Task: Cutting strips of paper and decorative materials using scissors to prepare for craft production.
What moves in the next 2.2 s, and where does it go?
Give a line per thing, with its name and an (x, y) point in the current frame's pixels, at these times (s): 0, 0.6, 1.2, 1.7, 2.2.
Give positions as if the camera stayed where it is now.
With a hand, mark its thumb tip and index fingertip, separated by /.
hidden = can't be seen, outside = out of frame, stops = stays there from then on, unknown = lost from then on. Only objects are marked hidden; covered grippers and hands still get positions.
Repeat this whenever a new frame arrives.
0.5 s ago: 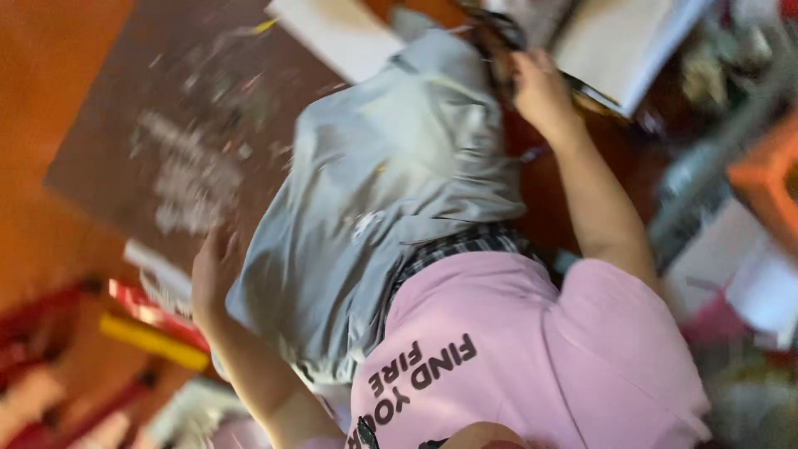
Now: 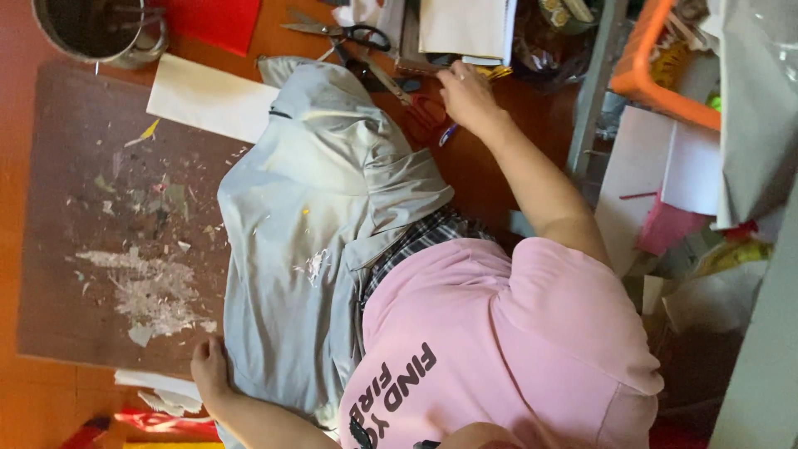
left hand: (213, 336)/(217, 338) (208, 340)/(213, 334) outside outside outside
right hand: (443, 91)/(441, 75) (354, 99)/(347, 90) (294, 319)/(296, 315) (275, 329)/(274, 318) (271, 328)/(270, 318)

